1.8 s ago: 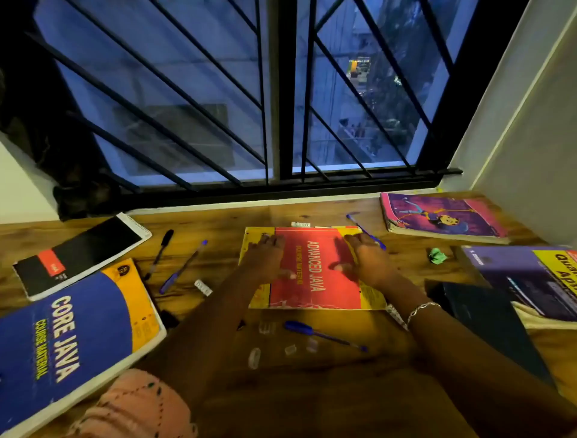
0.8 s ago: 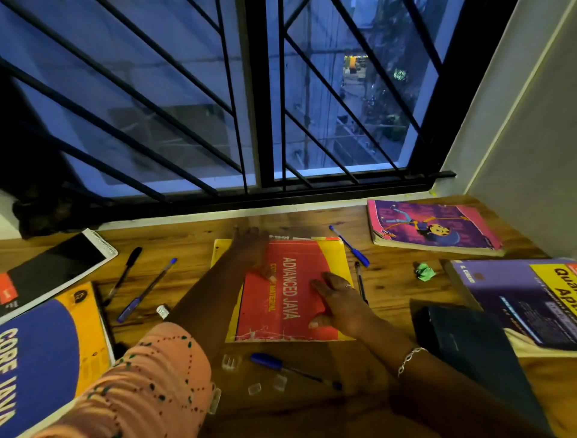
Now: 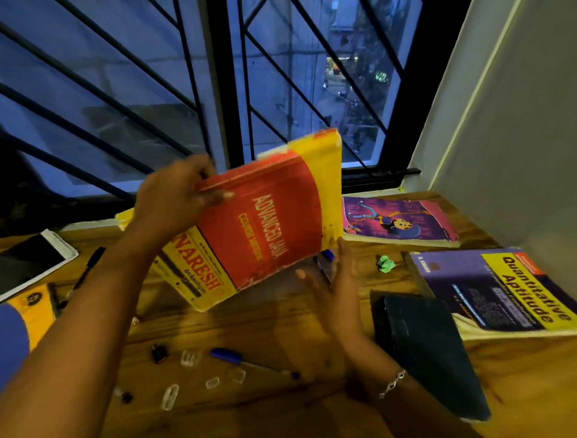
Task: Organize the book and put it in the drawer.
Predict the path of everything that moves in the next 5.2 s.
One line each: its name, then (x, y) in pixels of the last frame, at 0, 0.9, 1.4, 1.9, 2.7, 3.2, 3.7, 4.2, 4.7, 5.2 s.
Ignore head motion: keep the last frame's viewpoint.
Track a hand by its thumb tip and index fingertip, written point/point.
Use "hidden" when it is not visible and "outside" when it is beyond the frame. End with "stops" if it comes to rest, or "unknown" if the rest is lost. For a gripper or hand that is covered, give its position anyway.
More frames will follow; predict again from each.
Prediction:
red and yellow Advanced Java book: (248, 226) (343, 297) (383, 328) (386, 332) (394, 336) (414, 419) (446, 309) (448, 312) (464, 325) (409, 425)
purple Quantitative Aptitude book: (494, 289) (521, 284) (489, 284) (485, 278) (553, 219) (393, 324) (388, 326) (385, 327) (391, 326) (336, 380)
pink cartoon notebook: (395, 220) (395, 220) (395, 220) (395, 220) (395, 220) (395, 220) (385, 221) (384, 216) (425, 153) (382, 310)
right hand: (292, 268)/(323, 236) (544, 288)/(542, 283) (543, 291)/(540, 290) (526, 282)/(519, 278) outside (401, 267)/(395, 269) (433, 231)/(444, 237) (426, 218)/(432, 220) (493, 131)/(489, 118) (385, 235)/(381, 234)

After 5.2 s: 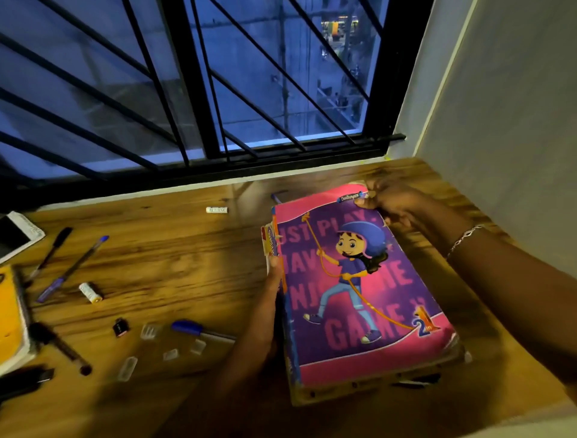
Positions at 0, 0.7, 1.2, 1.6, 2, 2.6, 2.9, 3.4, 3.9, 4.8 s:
red and yellow Advanced Java book: (361, 388) (377, 358) (349, 401) (346, 372) (445, 309) (425, 360) (426, 361) (423, 361) (445, 372) (445, 372)
purple Quantitative Aptitude book: (290, 348) (391, 341) (361, 366) (349, 343) (454, 295) (350, 310) (336, 262) (341, 263) (348, 295) (348, 295)
pink cartoon notebook: (356, 280) (355, 257) (309, 261) (309, 250) (427, 213) (409, 284) (419, 322) (422, 330) (429, 331) (429, 331)
thick dark hardcover book: (417, 381) (417, 381) (405, 371) (444, 317) outside (536, 239) (422, 261) (393, 260) (407, 275) (403, 264)
wooden drawer: hidden hidden outside outside outside outside outside outside outside (373, 427)
left hand: (286, 259)/(315, 266) (304, 253)/(318, 253) (243, 256)/(262, 251) (250, 247)/(265, 237) (371, 219)/(385, 215) (374, 273)/(354, 266) (346, 268)/(342, 274) (349, 277)/(348, 281) (358, 377)/(316, 323) outside
right hand: (353, 202)/(349, 201) (439, 275)/(428, 264) (399, 307)/(395, 296) (419, 277)/(420, 277) outside (520, 206)/(521, 217) (416, 232)/(410, 241) (400, 235)/(408, 231) (411, 306)/(420, 275) outside

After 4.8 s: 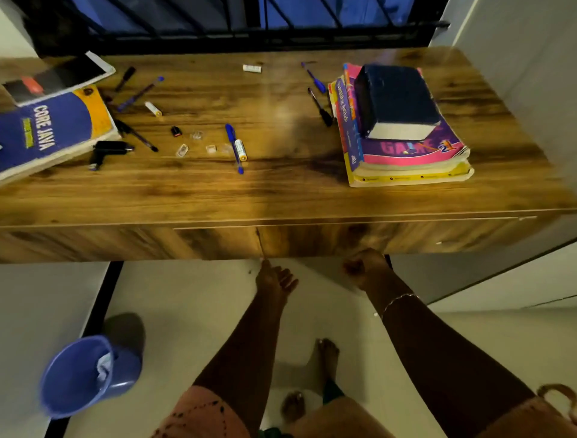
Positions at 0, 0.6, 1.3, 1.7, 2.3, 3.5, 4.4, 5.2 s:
purple Quantitative Aptitude book: (347, 126) (347, 126) (347, 126) (347, 126) (347, 126) (347, 126) (348, 124) (390, 176)
wooden drawer: (347, 238) (348, 245) (355, 276) (356, 288) (369, 323) (342, 335) stops
left hand: (271, 258)/(285, 266) (239, 255)/(270, 255) (234, 310)/(265, 304) (233, 369)/(265, 350) (259, 432)/(291, 416) (344, 204)/(347, 214) (361, 100)/(359, 130) (389, 105)/(376, 118)
right hand: (352, 260)/(350, 255) (358, 266)/(360, 249) (372, 323)/(366, 301) (384, 377)/(379, 348) (390, 434)/(391, 435) (458, 211)/(456, 201) (459, 112)/(451, 128) (440, 105)/(428, 116)

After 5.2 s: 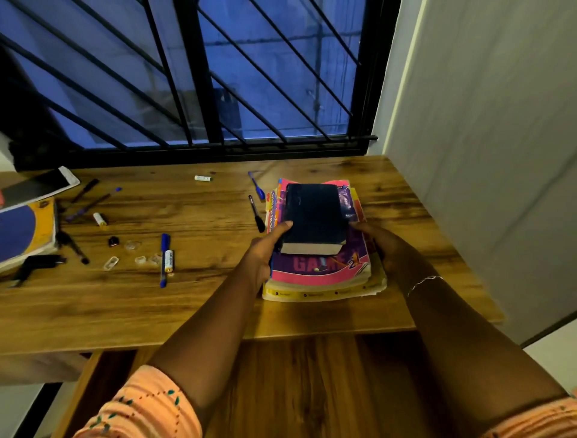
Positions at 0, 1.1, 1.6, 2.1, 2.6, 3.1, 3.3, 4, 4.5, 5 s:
red and yellow Advanced Java book: (325, 293) outside outside outside outside (312, 409) (310, 409) (305, 420) stops
purple Quantitative Aptitude book: (316, 284) (285, 344) (304, 435) outside outside outside outside outside stops
pink cartoon notebook: (317, 257) outside outside outside outside outside outside outside outside outside
thick dark hardcover book: (314, 217) (364, 373) outside outside outside outside outside outside outside outside
wooden drawer: (302, 393) (302, 393) (302, 393) (302, 393) (302, 393) (302, 393) (302, 393) (302, 393) (296, 388) (305, 371)
left hand: (297, 224)/(294, 231) (324, 390)/(323, 367) outside outside outside outside outside outside outside outside
right hand: (345, 222)/(342, 227) (424, 377)/(416, 349) outside/(423, 429) outside outside outside outside/(423, 411) outside outside outside

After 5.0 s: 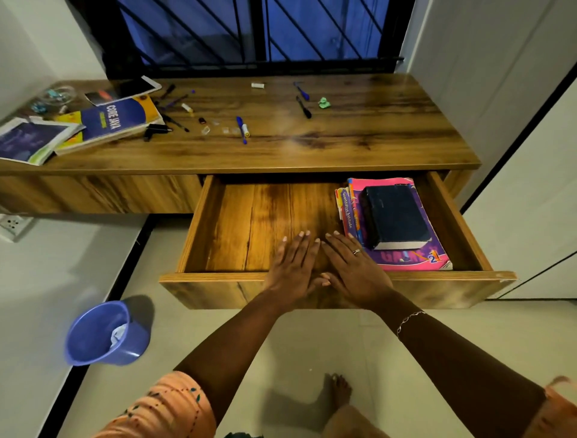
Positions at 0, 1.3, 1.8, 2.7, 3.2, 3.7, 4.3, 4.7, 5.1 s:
wooden drawer: (329, 244) (323, 225) (321, 230) (297, 236) (297, 236) hidden hidden hidden hidden
left hand: (330, 277)/(316, 234) (311, 180)/(305, 154) (307, 191)/(306, 167) (252, 142)/(234, 123) (167, 128)/(153, 118) (121, 138)/(110, 121) (122, 125)/(120, 117) (119, 133)/(111, 123) (124, 154)/(119, 138)
right hand: (318, 268)/(323, 244) (315, 183)/(319, 163) (315, 182)/(315, 164) (245, 137)/(254, 136) (176, 125)/(191, 125) (149, 111)/(153, 106) (146, 100)/(151, 102) (153, 89)/(151, 102) (136, 83)/(146, 100)

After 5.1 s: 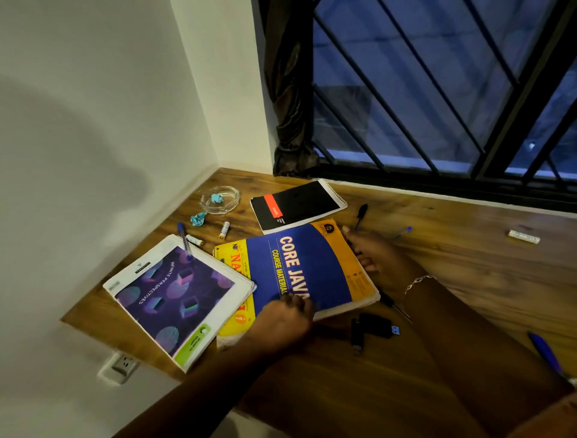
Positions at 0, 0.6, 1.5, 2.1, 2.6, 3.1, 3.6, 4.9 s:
blue and yellow Core Java book: (293, 274) (290, 272) (308, 175) (308, 219) (301, 228) (307, 235) (343, 222) (357, 227)
white and purple notebook: (178, 298) (178, 298) (178, 298) (186, 304) (180, 303) (154, 153) (290, 223) (346, 212)
black notepad with red stripe: (298, 205) (298, 205) hidden hidden hidden hidden hidden (276, 207)
left hand: (301, 342)/(299, 314) (316, 318)/(305, 301) (255, 143)/(260, 145) (163, 275)/(133, 282) (138, 282)/(126, 284) (127, 136)/(109, 142) (256, 242)/(269, 237) (265, 215)/(263, 218)
right hand: (344, 227)/(343, 244) (338, 250)/(338, 248) (378, 175)/(346, 171) (337, 206)/(339, 203) (330, 216)/(331, 213) (342, 225)/(337, 222) (348, 223)/(346, 223) (382, 229)/(377, 215)

